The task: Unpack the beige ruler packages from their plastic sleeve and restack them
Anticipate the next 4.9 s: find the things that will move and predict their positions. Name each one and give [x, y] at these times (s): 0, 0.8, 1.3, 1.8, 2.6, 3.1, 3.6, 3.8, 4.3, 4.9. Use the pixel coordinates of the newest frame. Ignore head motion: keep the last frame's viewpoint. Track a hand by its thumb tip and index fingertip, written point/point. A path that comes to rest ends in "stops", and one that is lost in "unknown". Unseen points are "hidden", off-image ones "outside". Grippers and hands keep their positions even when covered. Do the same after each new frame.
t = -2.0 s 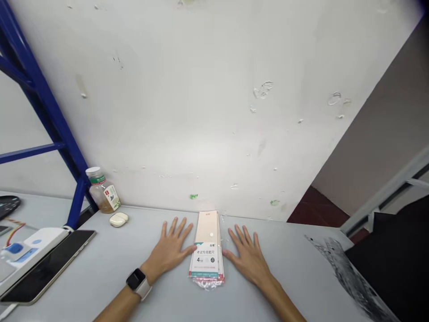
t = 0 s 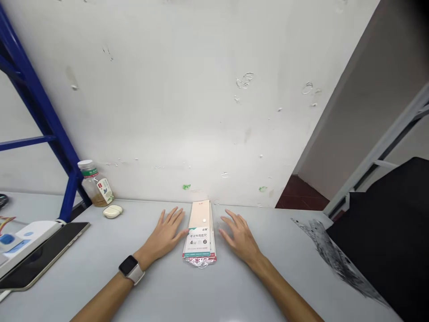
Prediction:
beige ruler package with teal trim: [198, 229] [201, 231] [224, 224] [224, 231] [226, 225] [226, 225] [226, 225] [226, 225] hidden hidden
beige ruler package with red trim: hidden hidden [201, 231] [201, 231] [201, 231] [201, 229] [202, 233] [213, 227] [228, 230] [225, 229]
clear plastic sleeve: [198, 232] [202, 233] [181, 233] [173, 234] hidden hidden hidden hidden hidden hidden
clear plastic sleeve: hidden hidden [201, 234] [201, 234] [201, 233] [202, 231] [202, 236] [192, 228] [169, 233] [169, 235]
left hand: [188, 231]/[188, 212] [197, 235]/[193, 229] [178, 219]/[172, 226] [175, 225]/[176, 217] [193, 244]/[197, 232] [191, 232]/[195, 226] [193, 232]/[193, 225] [183, 224]/[186, 219] [166, 220]/[168, 219] [172, 222]/[169, 219]
right hand: [219, 230]/[220, 221] [214, 233]/[212, 238] [233, 224]/[237, 232] [227, 236]/[223, 225] [213, 243]/[210, 233] [213, 242]/[212, 238] [216, 232]/[215, 241] [226, 226]/[227, 234] [239, 226]/[245, 234] [242, 228]/[243, 232]

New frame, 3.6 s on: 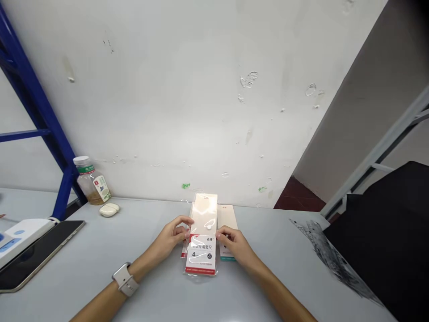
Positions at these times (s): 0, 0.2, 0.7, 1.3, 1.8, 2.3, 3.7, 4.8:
beige ruler package with red trim: [203, 233] [214, 227] [229, 231] [227, 229] [227, 229] [227, 229] [227, 229] hidden
beige ruler package with red trim: hidden hidden [202, 233] [202, 233] [202, 233] [202, 233] [208, 228] [227, 224]
clear plastic sleeve: [202, 236] [191, 228] [168, 233] [168, 234] [168, 234] hidden hidden hidden
clear plastic sleeve: hidden hidden [202, 235] [202, 235] [202, 235] [202, 235] [189, 226] [174, 216]
left hand: [193, 232]/[192, 225] [183, 224]/[186, 219] [165, 219]/[166, 218] [170, 221]/[167, 219] [171, 220]/[168, 217] [185, 232]/[187, 224] [181, 225]/[184, 215] [184, 237]/[188, 229]
right hand: [216, 232]/[215, 241] [226, 226]/[227, 235] [239, 226]/[245, 234] [241, 228]/[243, 233] [241, 226]/[241, 229] [215, 235]/[213, 236] [219, 225]/[220, 234] [222, 232]/[218, 234]

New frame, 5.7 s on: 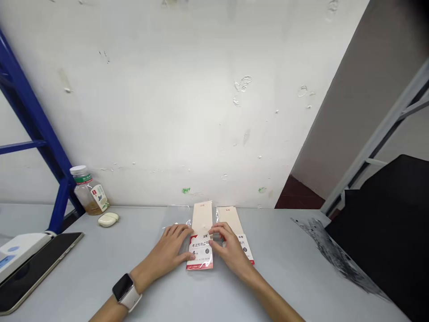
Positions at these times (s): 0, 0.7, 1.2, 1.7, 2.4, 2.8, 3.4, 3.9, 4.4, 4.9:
beige ruler package with red trim: [201, 235] [204, 235] [237, 234] [234, 236] [220, 234] stops
clear plastic sleeve: [201, 238] [189, 240] [171, 242] [173, 242] [189, 240] [192, 238] stops
left hand: [194, 252]/[196, 235] [184, 235]/[189, 224] [166, 226]/[165, 223] [170, 226]/[168, 223] [179, 231]/[178, 225] [181, 235]/[182, 222] [185, 237]/[187, 223] [188, 242]/[188, 218] stops
right hand: [211, 240]/[208, 236] [218, 235]/[220, 227] [246, 234]/[243, 221] [241, 233]/[238, 224] [233, 230]/[228, 224] [230, 234]/[225, 233] [229, 233]/[226, 229] [216, 244]/[218, 226] stops

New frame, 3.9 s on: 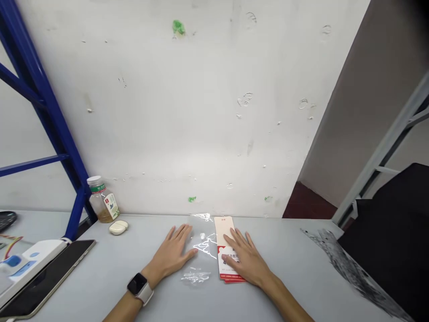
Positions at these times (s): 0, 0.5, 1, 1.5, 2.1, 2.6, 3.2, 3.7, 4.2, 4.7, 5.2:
right hand: [223, 255]/[224, 235] [223, 255]/[224, 235] [222, 258]/[223, 235] [224, 258]/[224, 234] [223, 258]/[224, 234] [229, 284]/[226, 240] [233, 283]/[225, 243] unknown

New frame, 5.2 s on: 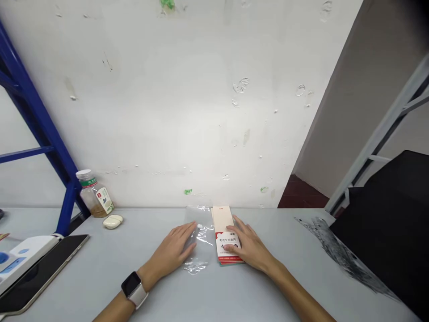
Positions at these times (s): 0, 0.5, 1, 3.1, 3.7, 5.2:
beige ruler package with red trim: hidden [219, 235] hidden [231, 238] [221, 264] [199, 253]
beige ruler package with red trim: [226, 234] [236, 236] [226, 247] [159, 238] stops
clear plastic sleeve: hidden hidden hidden [197, 239] [193, 256] [200, 256]
clear plastic sleeve: [198, 239] [190, 253] [196, 259] [158, 240] stops
left hand: [195, 243]/[199, 225] [194, 239]/[193, 244] [196, 241]/[196, 249] [193, 243]/[199, 237] [194, 238]/[195, 242] [191, 231]/[189, 228]
right hand: [225, 247]/[227, 230] [237, 235]/[239, 240] [230, 236]/[230, 220] [239, 249]/[236, 240] [225, 251]/[224, 237] [211, 254]/[213, 231]

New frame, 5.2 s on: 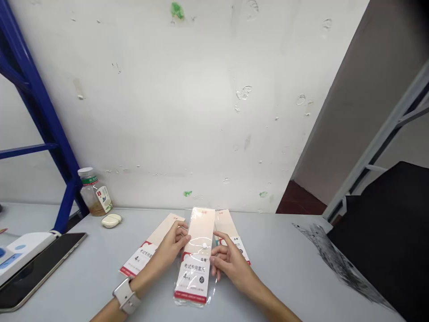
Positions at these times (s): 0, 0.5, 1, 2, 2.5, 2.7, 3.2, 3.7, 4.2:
beige ruler package with red trim: [229, 233] [229, 233] [229, 233] [241, 241] [225, 252] [220, 260] [216, 259] [209, 260] [205, 258]
beige ruler package with red trim: [197, 255] [160, 243] [165, 238] [155, 243] stops
clear plastic sleeve: hidden [193, 241] [193, 241] [196, 252] [190, 260] [194, 261] [191, 264] [191, 270] [190, 265]
clear plastic sleeve: [198, 258] [160, 246] [165, 241] [154, 246] stops
left hand: [190, 233]/[188, 230] [163, 226]/[159, 220] [173, 234]/[167, 232] [194, 247]/[198, 241] [197, 244]/[196, 249] [197, 244]/[200, 243] [199, 246]/[202, 246] [200, 248]/[205, 245] [198, 243]/[200, 243]
right hand: [209, 256]/[212, 233] [233, 240]/[231, 234] [231, 245]/[229, 238] [243, 247]/[245, 245] [233, 244]/[231, 230] [227, 250]/[225, 237] [224, 253]/[223, 238] [218, 254]/[219, 239] [213, 253]/[217, 232]

